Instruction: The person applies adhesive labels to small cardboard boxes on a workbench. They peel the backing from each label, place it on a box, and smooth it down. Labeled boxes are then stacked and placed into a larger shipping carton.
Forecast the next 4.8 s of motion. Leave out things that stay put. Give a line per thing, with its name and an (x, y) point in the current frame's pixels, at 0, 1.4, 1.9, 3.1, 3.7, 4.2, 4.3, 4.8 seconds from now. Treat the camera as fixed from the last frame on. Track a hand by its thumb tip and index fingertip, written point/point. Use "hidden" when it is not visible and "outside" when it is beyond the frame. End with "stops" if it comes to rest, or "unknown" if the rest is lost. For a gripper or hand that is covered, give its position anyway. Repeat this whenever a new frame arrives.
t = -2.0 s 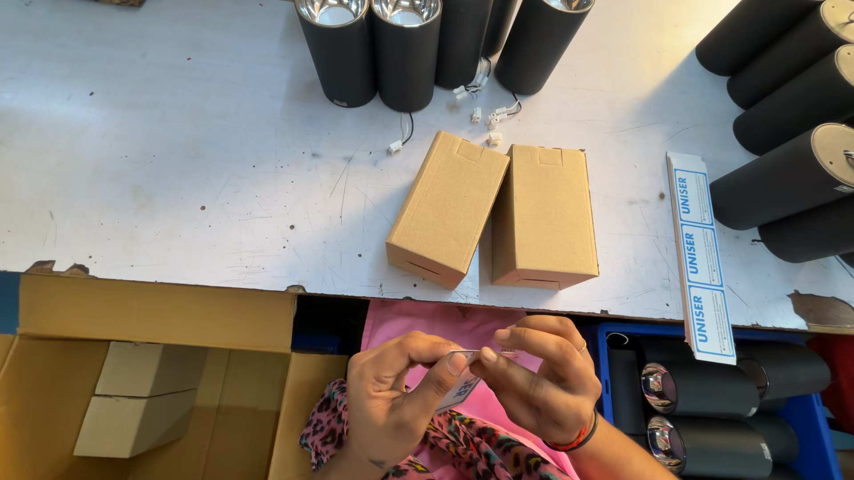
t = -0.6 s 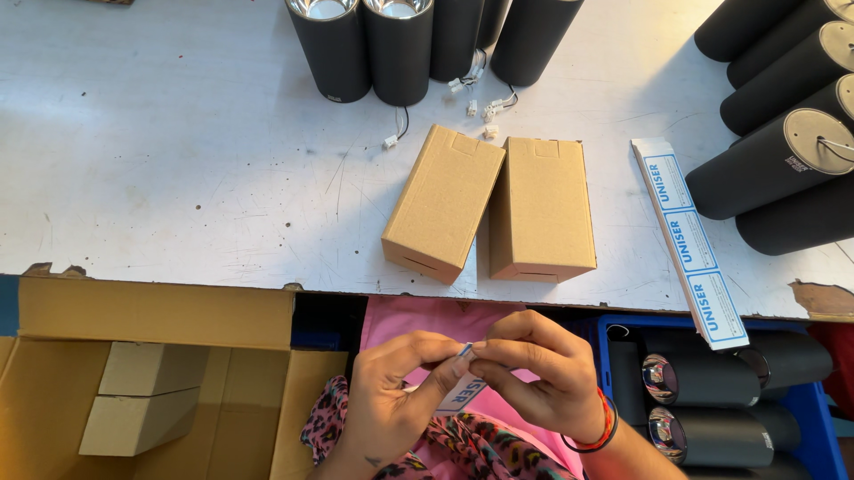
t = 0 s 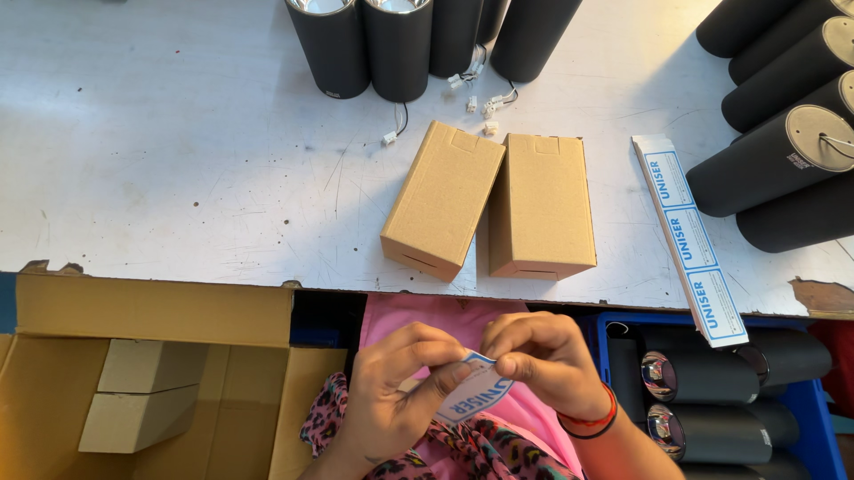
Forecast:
blue and white UNISER label: (475, 389) (480, 403) (444, 338) (438, 343) (456, 342) (490, 366) (492, 368) (492, 377)
white backing paper: hidden (438, 411) hidden (454, 336) (457, 301) (495, 317) (513, 327) (466, 323)
left hand: (467, 370)/(465, 357) (453, 369)/(460, 369) (454, 364)/(461, 357) (453, 381)/(450, 376) (450, 353)/(433, 291) (475, 385)/(493, 334) (476, 386)/(494, 334) (485, 410)/(500, 340)
right hand: (502, 369)/(495, 365) (478, 372)/(484, 360) (465, 368)/(466, 343) (463, 383)/(466, 365) (484, 386)/(485, 377) (510, 406)/(492, 376) (504, 402)/(488, 376) (499, 397)/(491, 386)

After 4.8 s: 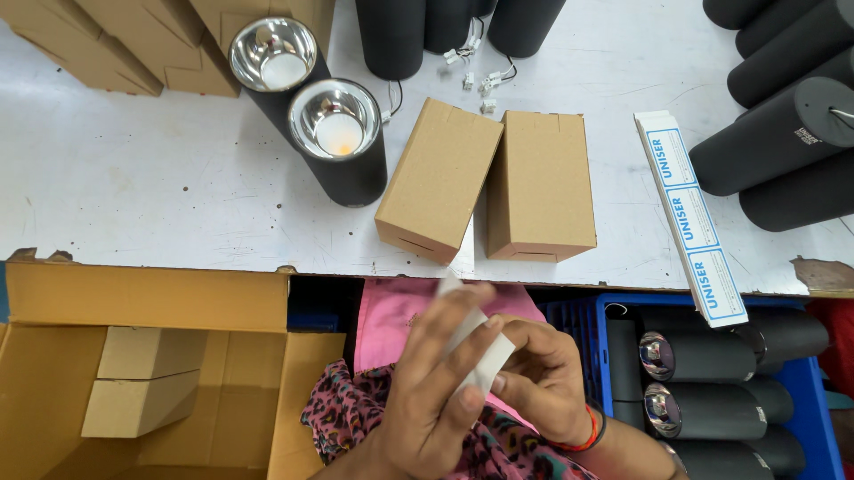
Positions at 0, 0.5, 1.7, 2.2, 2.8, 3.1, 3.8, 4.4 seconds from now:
blue and white UNISER label: (486, 360) (486, 357) (474, 358) (469, 355) (478, 378) (476, 372) (473, 366) (471, 361)
white backing paper: (460, 307) (456, 304) (434, 303) (419, 298) (448, 305) (439, 306) (429, 303) (428, 300)
left hand: (477, 393)/(494, 323) (479, 386)/(476, 349) (471, 371)/(469, 352) (477, 380)/(471, 363) (480, 375)/(459, 379) (478, 376)/(459, 377) (477, 374)/(460, 373) (478, 365)/(462, 368)
right hand: (494, 381)/(487, 370) (489, 378)/(495, 361) (479, 365)/(461, 322) (489, 383)/(459, 338) (495, 382)/(485, 374) (494, 380)/(486, 376) (492, 382)/(488, 374) (483, 371)/(482, 368)

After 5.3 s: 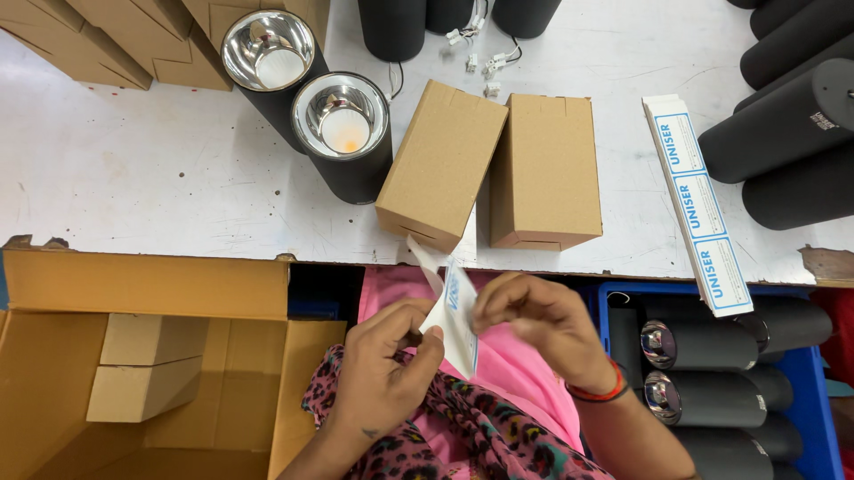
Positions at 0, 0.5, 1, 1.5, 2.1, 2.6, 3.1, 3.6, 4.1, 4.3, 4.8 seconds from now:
blue and white UNISER label: (458, 320) (466, 313) (680, 271) (569, 265) (502, 291) (558, 227) (606, 145) (575, 150) (562, 155) (558, 156) (548, 162)
white backing paper: (431, 296) (436, 304) (450, 335) (494, 305) (494, 305) (494, 305) (494, 305) (494, 305) (494, 305) hidden hidden
left hand: (437, 332)/(437, 331) (435, 336)/(426, 335) (387, 357)/(376, 367) (482, 333)/(482, 300) (487, 301)/(490, 284) (535, 252)/(546, 224) (560, 142)/(547, 132) (534, 128)/(529, 126) (524, 133)/(515, 133) (522, 135)/(513, 134) (515, 145)/(506, 142)
right hand: (513, 327)/(499, 317) (484, 336)/(489, 332) (708, 287)/(701, 268) (578, 309)/(599, 307) (530, 321)/(573, 284) (586, 228)/(598, 209) (646, 148)/(647, 143) (614, 148)/(619, 142) (595, 150)/(603, 147) (592, 150)/(601, 148) (580, 160)/(593, 154)

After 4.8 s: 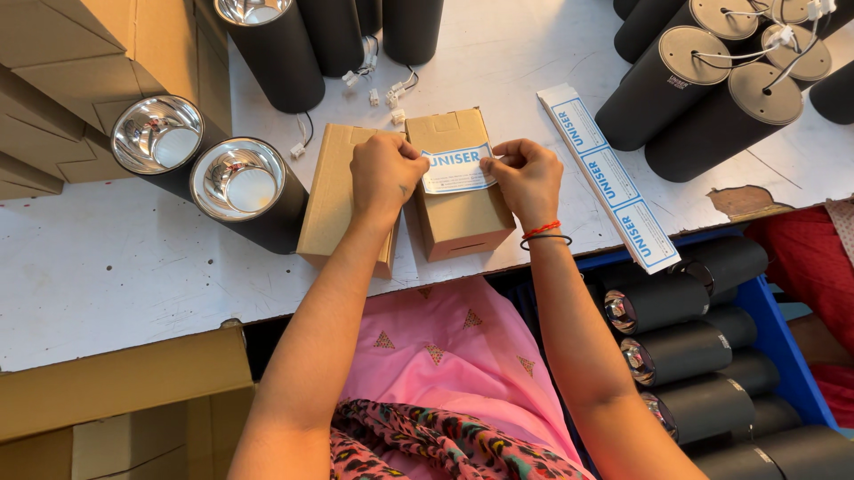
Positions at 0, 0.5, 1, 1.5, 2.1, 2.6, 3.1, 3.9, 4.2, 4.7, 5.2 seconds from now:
blue and white UNISER label: (456, 169) (459, 163) (467, 164) (505, 136) (523, 142) (538, 146) (537, 144) (525, 131) (492, 141) (517, 164) (478, 158)
small brown cardboard box: (459, 187) (459, 187) (469, 171) (505, 149) (518, 155) (533, 158) (530, 154) (518, 136) (491, 147) (514, 174) (461, 157)
small brown cardboard box: (344, 199) (344, 199) (344, 199) (344, 199) (417, 183) (447, 176) (447, 176) (447, 176) (414, 170) (443, 190) (423, 186)
black cylindrical light fixture: (248, 193) (248, 193) (248, 193) (248, 193) (248, 193) (289, 179) (332, 90) (335, 48) (322, 55) stops
black cylindrical light fixture: (166, 148) (166, 148) (166, 148) (166, 148) (166, 148) (201, 154) (248, 74) (230, 15) stops
left hand: (424, 161)/(416, 161) (416, 151)/(372, 129) (495, 231)/(427, 162) (496, 237)/(466, 174) (474, 239)/(432, 187) (288, 216)/(207, 195) (375, 134)/(254, 116) (361, 117)/(318, 96) (405, 250)/(368, 180) (450, 256)/(395, 200) (63, 83)/outside
right hand: (488, 161)/(499, 153) (499, 157)/(529, 158) (482, 211)/(506, 159) (569, 195)/(604, 160) (531, 194)/(549, 160) (535, 205)/(566, 174) (535, 204)/(567, 173) (521, 194)/(552, 165) (486, 224)/(499, 198) (529, 240)/(537, 228) (440, 45)/(427, 34)

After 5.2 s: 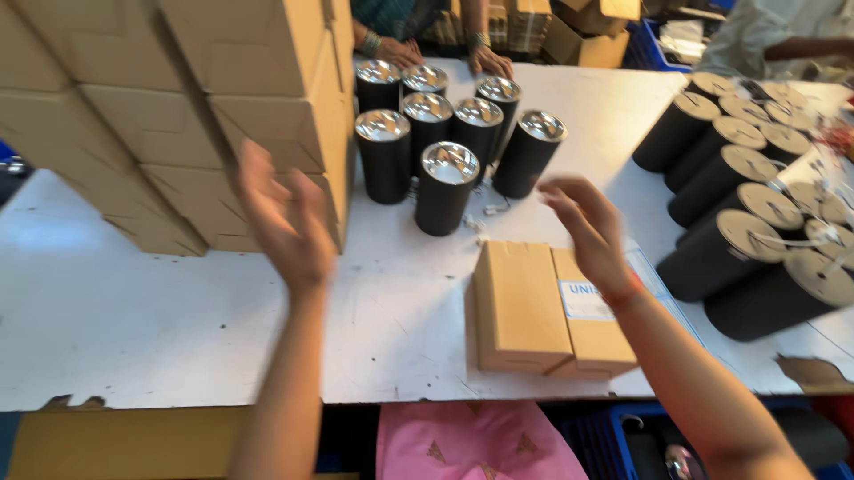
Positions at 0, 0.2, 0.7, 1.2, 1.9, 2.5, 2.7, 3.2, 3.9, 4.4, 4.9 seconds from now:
blue and white UNISER label: (584, 300) (584, 300) (584, 300) (584, 300) (584, 300) (584, 300) (584, 300) (604, 295) (606, 280) stops
small brown cardboard box: (594, 320) (594, 320) (594, 320) (594, 320) (594, 320) (594, 320) (594, 320) (610, 299) (607, 287) stops
small brown cardboard box: (522, 307) (522, 307) (522, 307) (522, 307) (522, 307) (522, 307) (522, 307) (522, 307) (543, 295) (570, 291) (570, 291)
small brown cardboard box: (251, 47) (225, 17) (250, 1) (412, 211) (442, 287) (456, 295) (456, 295) (456, 295) (474, 307) (524, 281) (524, 281)
small brown cardboard box: (274, 131) (274, 131) (274, 131) (274, 131) (274, 131) (280, 82) (286, 175) (387, 269) (391, 326) (386, 326) (409, 317)
left hand: (304, 187)/(259, 158) (208, 65)/(173, 68) (291, 65)/(194, 37) (418, 287)/(355, 246) (430, 318)/(405, 298) (328, 124)/(216, 106) (345, 237)/(225, 250) (357, 322)/(334, 293) (360, 302)/(353, 272) (351, 292)/(355, 262) (438, 257)/(416, 227)
right hand: (557, 201)/(545, 192) (385, 36)/(367, 56) outside (433, 320)/(444, 271) (533, 340)/(536, 297) (484, 295)/(494, 266) (532, 308)/(545, 287) (618, 310)/(640, 295) (626, 324)/(637, 328) (471, 417)/(475, 403) (604, 381)/(667, 339)

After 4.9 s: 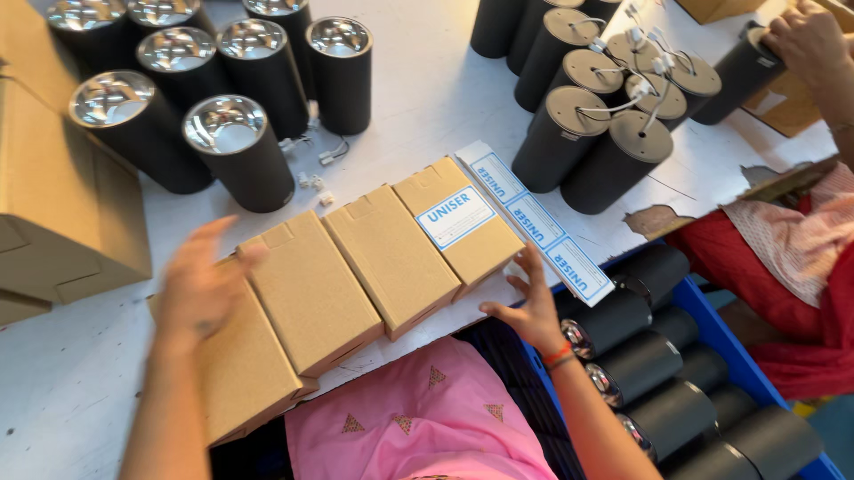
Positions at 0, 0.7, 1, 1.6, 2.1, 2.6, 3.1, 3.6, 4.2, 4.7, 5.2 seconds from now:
strip of UNISER labels: hidden (531, 220) (531, 220) (529, 215) (533, 220) (549, 209) (364, 310) (306, 295) (269, 348) (247, 379) (256, 379)
strip of UNISER labels: hidden hidden hidden hidden hidden (522, 220) (449, 382) (406, 304) (578, 218) (537, 237) (536, 214)
left hand: (260, 250)/(227, 220) (337, 325)/(303, 286) (337, 320)/(309, 287) (338, 316)/(311, 285) (338, 317)/(311, 285) (361, 328)/(347, 296) (344, 321)/(364, 277) (294, 293)/(292, 261) (254, 350)/(257, 312) (219, 381)/(210, 347) (254, 346)/(247, 315)
right hand: (484, 304)/(530, 241) (565, 284)/(609, 255) (562, 290)/(598, 262) (559, 282)/(593, 257) (569, 274)/(595, 253) (585, 266)/(588, 245) (489, 324)/(481, 300) (420, 341)/(435, 284) (588, 190)/(584, 177) (547, 233)/(566, 189) (578, 227)/(576, 217)

